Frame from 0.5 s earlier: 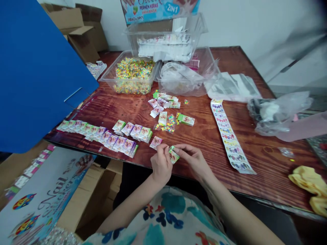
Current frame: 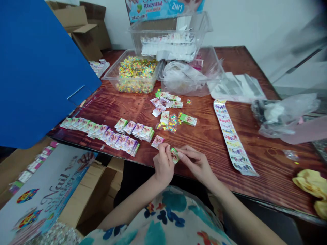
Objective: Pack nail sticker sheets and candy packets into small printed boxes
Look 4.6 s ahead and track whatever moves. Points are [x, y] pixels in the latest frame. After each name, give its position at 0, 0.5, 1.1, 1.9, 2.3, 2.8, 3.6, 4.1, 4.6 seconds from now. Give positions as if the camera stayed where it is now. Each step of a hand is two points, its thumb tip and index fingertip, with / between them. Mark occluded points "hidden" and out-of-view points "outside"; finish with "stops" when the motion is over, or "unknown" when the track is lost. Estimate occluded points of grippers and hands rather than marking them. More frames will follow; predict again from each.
small green printed box: [174, 155] [168, 144] [158, 138] stops
small green printed box: [189, 120] [189, 120] [183, 122] [179, 147] [194, 142] [182, 139] [169, 142] [161, 142] [165, 142]
nail sticker strip: [231, 137] [231, 137] [231, 137] [234, 135] [222, 141] [200, 154] [188, 153] [179, 149] [179, 146]
small clear candy packet: hidden hidden hidden hidden hidden hidden hidden [180, 121] [179, 144]
left hand: [168, 147]/[170, 147] [172, 148]/[168, 142] [178, 146]/[171, 136] [192, 150]/[186, 149] [208, 149]/[198, 144] [197, 147]/[189, 144] [184, 147]/[176, 145] [174, 145]/[168, 144] [177, 141]/[171, 141]
right hand: [178, 156]/[173, 151] [170, 142]/[167, 139] [185, 129]/[189, 129] [225, 128]/[224, 126] [225, 131]/[218, 136] [202, 146]/[195, 143] [192, 154]/[180, 150] [180, 123]/[182, 123] [180, 144]/[183, 144]

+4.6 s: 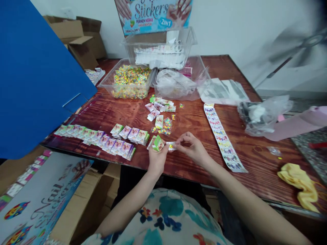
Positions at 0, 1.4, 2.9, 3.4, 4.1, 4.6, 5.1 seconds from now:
small green printed box: [152, 142] [152, 142] [152, 142] [152, 142] [154, 143] [166, 147] hidden
small green printed box: [158, 144] [174, 150] [175, 154] [176, 155] [148, 156] [154, 146] [147, 153]
left hand: [171, 143]/[165, 143] [173, 155]/[170, 148] [178, 157]/[171, 146] [180, 158]/[173, 148] [151, 158]/[145, 151] [156, 150]/[152, 143] [150, 154]/[142, 144]
right hand: [173, 145]/[176, 146] [178, 145]/[177, 146] [177, 151]/[175, 148] [179, 151]/[176, 150] [154, 148]/[156, 142] [167, 154]/[166, 149] [154, 149]/[153, 143]

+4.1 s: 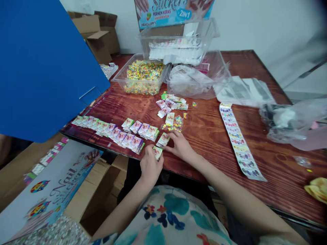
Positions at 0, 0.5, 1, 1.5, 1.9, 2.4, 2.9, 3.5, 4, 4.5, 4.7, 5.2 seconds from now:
small green printed box: [163, 140] [175, 146] hidden hidden hidden hidden hidden hidden hidden hidden hidden hidden
small green printed box: [157, 152] [163, 143] [156, 149] [166, 153] [168, 157] [177, 162] [181, 161] [182, 160] [187, 164] [181, 154] [182, 145] [178, 143]
small purple printed box: hidden hidden [164, 140] [177, 145] [177, 144] [177, 144] [177, 144] [177, 144] [177, 144] [177, 144] [180, 143] [185, 140]
left hand: [159, 154]/[154, 147] [165, 147]/[162, 139] [159, 150]/[152, 140] [171, 155]/[166, 144] [176, 160]/[174, 148] [182, 165]/[181, 154] [185, 165]/[185, 153] [184, 162]/[180, 152] [185, 164]/[186, 156] [183, 157]/[178, 146] [184, 147]/[179, 139] [180, 145]/[176, 137]
right hand: [163, 145]/[166, 139] [176, 153]/[176, 147] [164, 146]/[162, 140] [178, 147]/[177, 143] [182, 159]/[174, 154] [189, 164]/[184, 162] [196, 164]/[188, 161] [196, 163]/[186, 159] [194, 163]/[191, 162] [189, 153]/[185, 150] [192, 144]/[189, 142] [187, 144]/[181, 135]

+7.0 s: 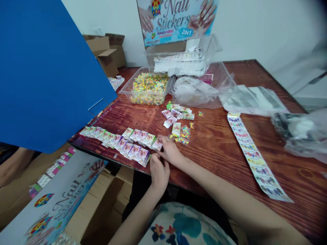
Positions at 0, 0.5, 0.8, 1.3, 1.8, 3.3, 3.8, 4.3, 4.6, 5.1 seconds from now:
small purple printed box: [158, 144] [149, 139] stops
nail sticker strip: [253, 157] [253, 157] [253, 157] [253, 157] [253, 157] [227, 159] [211, 170] [207, 173] [208, 171] [201, 168]
small green printed box: [176, 129] [176, 129] [176, 129] [176, 129] [177, 127] [189, 151] stops
small green printed box: [189, 116] [189, 116] [189, 116] [189, 116] [191, 115] [205, 146] stops
left hand: [162, 159]/[162, 158] [162, 158]/[160, 158] [165, 157]/[161, 156] [180, 145]/[182, 146] [180, 134]/[183, 131] [231, 161]/[230, 163] [217, 164]/[211, 164] [218, 170]/[213, 166] [213, 166]/[203, 163] [204, 167]/[194, 161]
right hand: [157, 150]/[156, 137] [148, 150]/[148, 132] [219, 133]/[215, 126] [229, 132]/[225, 128] [191, 118]/[193, 114] [246, 149]/[236, 148] [227, 160]/[217, 155] [215, 169]/[205, 158] [216, 171]/[204, 160] [204, 170]/[198, 165]

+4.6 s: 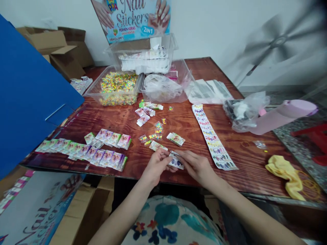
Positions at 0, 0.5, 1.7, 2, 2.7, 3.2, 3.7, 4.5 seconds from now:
nail sticker strip: [176, 161] [168, 160] [152, 157] hidden hidden hidden hidden hidden
small green printed box: [158, 146] [158, 146] [151, 160] [151, 157] stops
small clear candy packet: hidden hidden [157, 138] [158, 138] [153, 152] hidden hidden hidden
left hand: [177, 156]/[171, 155] [170, 158]/[164, 155] [150, 170]/[156, 156] [147, 167]/[151, 155] [150, 167]/[153, 152] [153, 165]/[150, 152] [153, 163]/[150, 151] [153, 162]/[151, 152]
right hand: [181, 160]/[171, 152] [170, 162]/[168, 158] [155, 157]/[154, 152] [161, 138]/[158, 137] [158, 151]/[151, 154] [157, 151]/[154, 154] [154, 153]/[150, 153] [154, 156]/[154, 157]

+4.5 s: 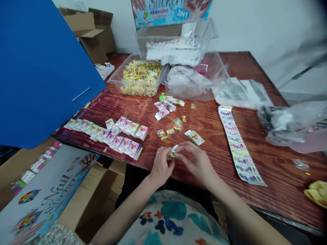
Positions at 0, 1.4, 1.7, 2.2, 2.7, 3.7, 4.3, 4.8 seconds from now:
small green printed box: [172, 153] [175, 159] [177, 158] [176, 158] [175, 159] [180, 163] [177, 161] [178, 160]
left hand: [170, 158]/[171, 148] [179, 162]/[172, 151] [182, 163]/[173, 152] [182, 163]/[174, 152] [180, 164]/[172, 154] [182, 167]/[176, 155] [183, 165]/[173, 154] [181, 163]/[175, 151]
right hand: [175, 153]/[175, 154] [179, 156]/[176, 154] [181, 152]/[179, 151] [184, 156]/[180, 149] [180, 160]/[177, 157] [183, 158]/[178, 155] [183, 165]/[175, 156] [189, 161]/[183, 157]

